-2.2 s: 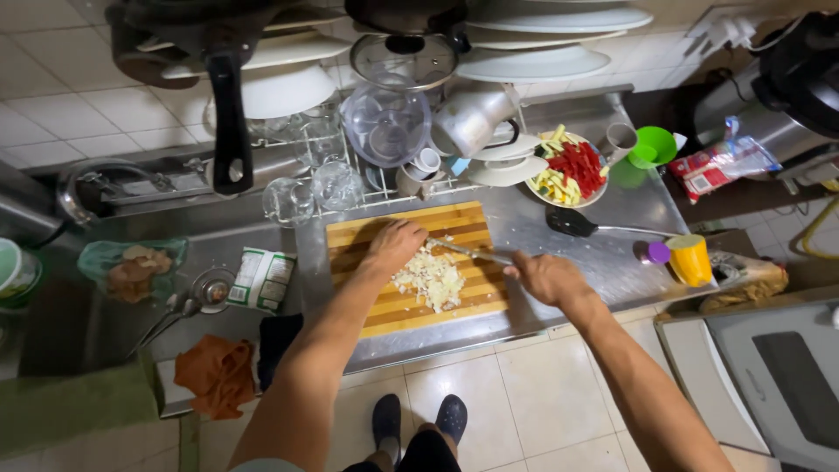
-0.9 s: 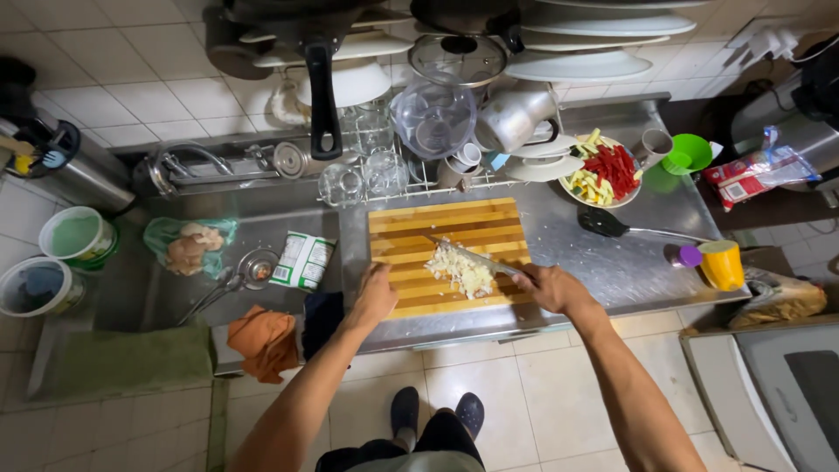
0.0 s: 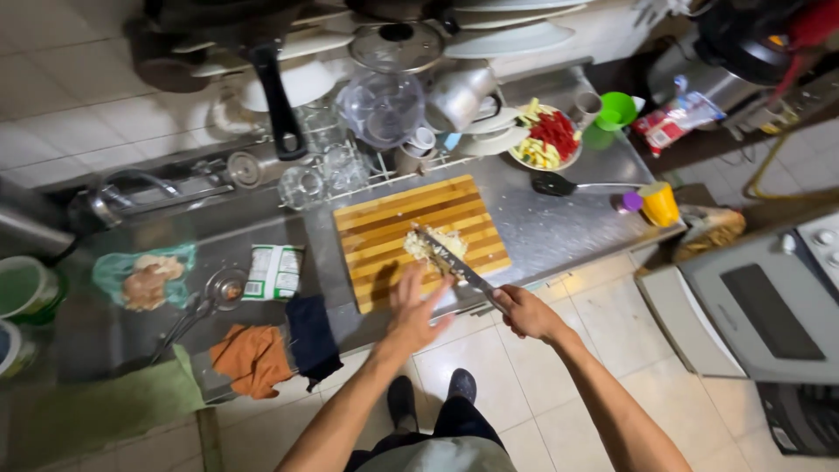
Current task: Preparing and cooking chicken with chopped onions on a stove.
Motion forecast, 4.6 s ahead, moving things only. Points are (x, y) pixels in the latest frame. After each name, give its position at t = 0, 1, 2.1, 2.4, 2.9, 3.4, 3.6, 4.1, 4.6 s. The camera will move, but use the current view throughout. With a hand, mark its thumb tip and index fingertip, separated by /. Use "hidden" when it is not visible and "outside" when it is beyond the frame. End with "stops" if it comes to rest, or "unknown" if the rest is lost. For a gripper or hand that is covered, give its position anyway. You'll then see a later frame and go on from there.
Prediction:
steel kitchen knife: (469, 277) (550, 263) (519, 240) stops
left hand: (450, 317)/(446, 278) (425, 260)/(423, 260) (477, 294)/(465, 274) (470, 288)/(460, 272) (458, 293)/(445, 276) (456, 291)/(444, 275) (455, 290)/(439, 272) (444, 291)/(432, 270) (381, 282)/(412, 257)
right hand: (495, 290)/(493, 302) (563, 293)/(569, 288) (491, 253)/(485, 248) (490, 261)/(484, 257) (495, 275)/(487, 267) (500, 295)/(492, 289) (498, 296)/(486, 285) (490, 297)/(483, 294) (448, 274)/(431, 253)

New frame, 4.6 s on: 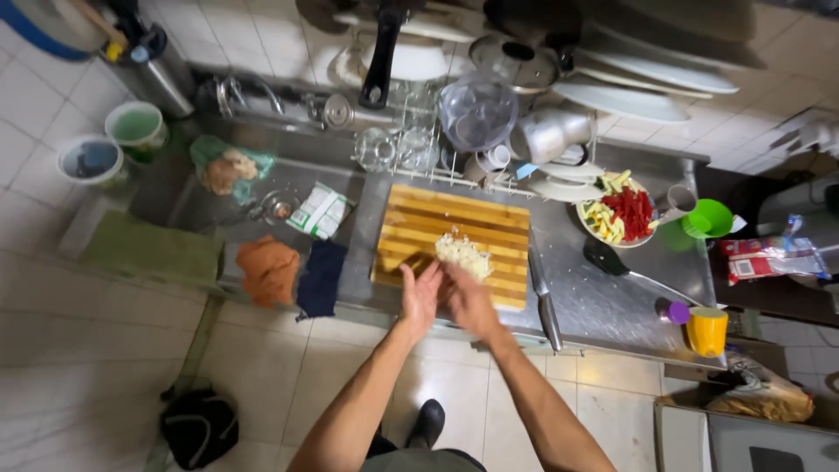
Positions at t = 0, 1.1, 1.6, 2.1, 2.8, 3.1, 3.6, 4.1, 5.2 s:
steel kitchen knife: (541, 291) hidden (446, 277) (474, 280) (462, 277) (478, 277) (495, 277) (505, 290) (458, 320)
pile of chopped onion: (464, 256) (464, 256) (464, 256) (483, 256) (480, 257) (486, 254) stops
left hand: (400, 267)/(438, 261) (414, 301)/(410, 280) (404, 296)/(405, 290) (405, 296)/(406, 289) (408, 285)/(407, 269) (446, 273)/(443, 244) (455, 258)/(451, 232) (499, 306)/(509, 283) (426, 254)/(424, 247)
right hand: (460, 289)/(455, 263) (508, 331)/(518, 307) (445, 324)/(451, 300) (472, 321)/(479, 295) (463, 321)/(470, 294) (471, 321)/(483, 298) (491, 323)/(505, 301) (503, 327)/(515, 302) (484, 369)/(480, 340)

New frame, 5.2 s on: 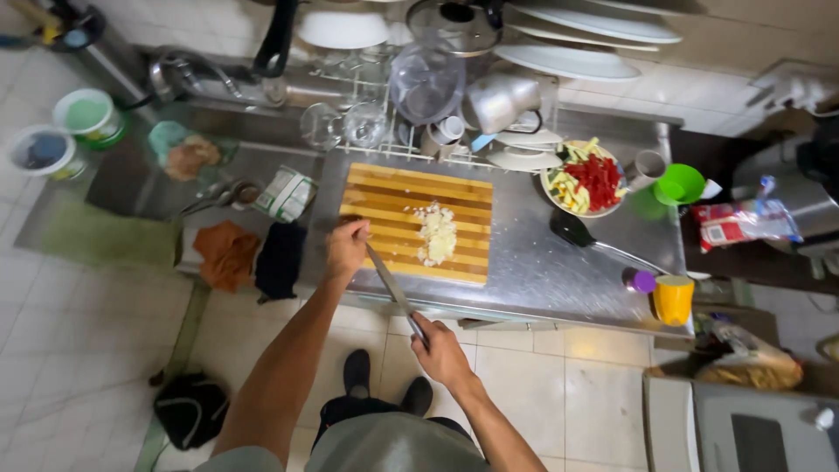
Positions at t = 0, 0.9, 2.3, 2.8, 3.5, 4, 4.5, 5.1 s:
steel kitchen knife: (396, 292) (389, 255) (501, 261) (503, 269) (503, 269) (503, 269) hidden hidden
raw chicken pieces: (191, 157) (191, 157) (191, 157) (191, 157) (191, 157) (191, 157) (187, 151) (165, 143)
left hand: (367, 227)/(366, 220) (360, 231)/(362, 227) (436, 232)/(451, 222) (436, 231)/(441, 236) (344, 223)/(354, 224) (164, 201)/(170, 197) (111, 178)/(112, 177) (119, 179)/(117, 184)
right hand: (418, 340)/(416, 311) (392, 299)/(401, 275) (497, 295)/(509, 281) (427, 248)/(443, 221) (388, 231)/(406, 222) (195, 186)/(203, 181) (178, 146)/(172, 129) (162, 124)/(162, 117)

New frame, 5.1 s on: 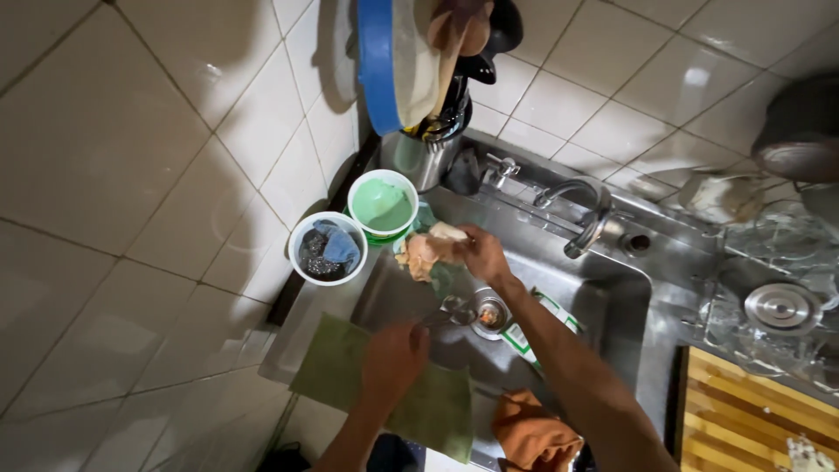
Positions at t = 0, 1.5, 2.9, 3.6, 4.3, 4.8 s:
raw chicken pieces: (429, 250) (414, 276) (448, 276) (523, 303) (545, 273) (542, 268)
curved chrome faucet spout: (594, 191) (594, 191) (594, 191) (636, 212) (625, 195) (625, 195)
chrome tap handle: (611, 228) (611, 228) (611, 228) (611, 228) (627, 220) (635, 222)
left hand: (428, 332)/(418, 334) (402, 281)/(413, 289) (413, 296)/(425, 300) (529, 304)/(532, 285) (558, 279)/(554, 260) (555, 281)/(553, 259)
right hand: (460, 242)/(456, 231) (414, 284)/(406, 267) (475, 259)/(477, 251) (603, 265)/(607, 254) (622, 231)/(659, 208) (608, 256)/(640, 230)

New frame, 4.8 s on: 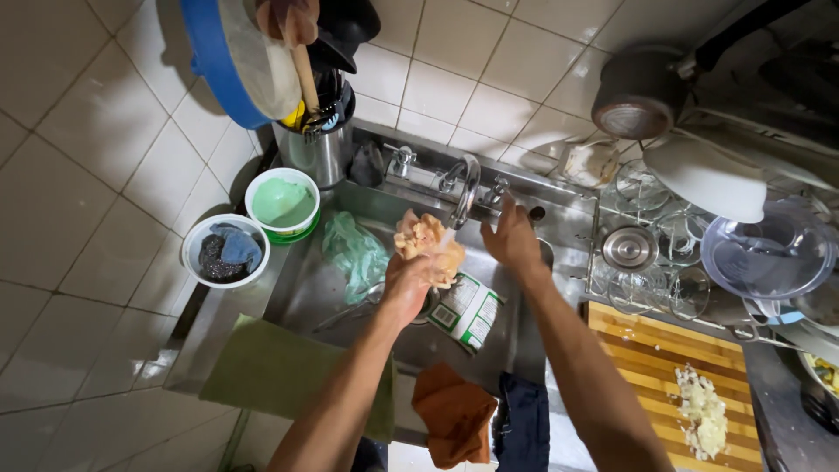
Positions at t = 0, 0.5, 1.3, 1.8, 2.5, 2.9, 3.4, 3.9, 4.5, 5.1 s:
raw chicken pieces: (429, 248) (430, 243) (421, 263) (431, 275) (425, 258) (424, 235) (420, 245) (405, 276) (399, 251) (402, 248)
left hand: (431, 257)/(430, 237) (433, 257)/(432, 235) (381, 241)/(398, 234) (425, 239)/(426, 237) (426, 245)/(421, 235) (425, 218)/(403, 212) (425, 235)/(400, 215) (395, 252)/(405, 261) (391, 231)/(406, 240) (395, 231)/(408, 242)
right hand: (487, 227)/(510, 198) (439, 261)/(437, 244) (435, 242)/(425, 235) (440, 249)/(426, 249) (444, 247)/(444, 243) (479, 196)/(475, 198) (484, 200)/(475, 208) (409, 263)/(404, 253) (415, 236)/(406, 235) (424, 235)/(410, 237)

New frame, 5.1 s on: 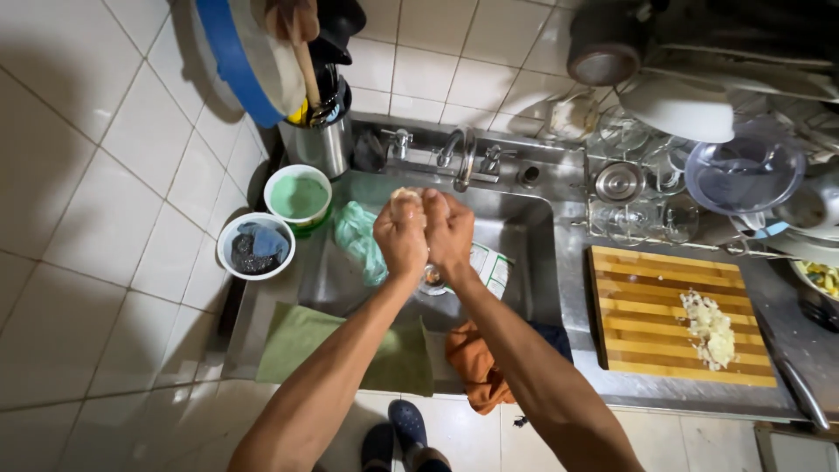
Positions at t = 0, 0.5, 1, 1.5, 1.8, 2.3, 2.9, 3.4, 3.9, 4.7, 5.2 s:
raw chicken pieces: (416, 210) (424, 238) (544, 292) (662, 328) (654, 309) (644, 300) (663, 303) (679, 316) (690, 326) (724, 324) (724, 324)
left hand: (406, 196)/(420, 203) (413, 227)/(424, 233) (537, 267)/(540, 275) (671, 307)/(664, 308) (672, 293)/(659, 289) (660, 290)/(643, 284) (693, 326)/(694, 280) (712, 349)/(724, 311) (742, 379)/(748, 354) outside outside/(836, 299)
right hand: (432, 193)/(420, 199) (445, 232)/(431, 225) (568, 312)/(558, 265) (708, 344)/(697, 309) (700, 319)/(693, 292) (685, 307)/(691, 290) (707, 326)/(710, 314) (759, 346)/(763, 331) (770, 361)/(769, 359) outside outside

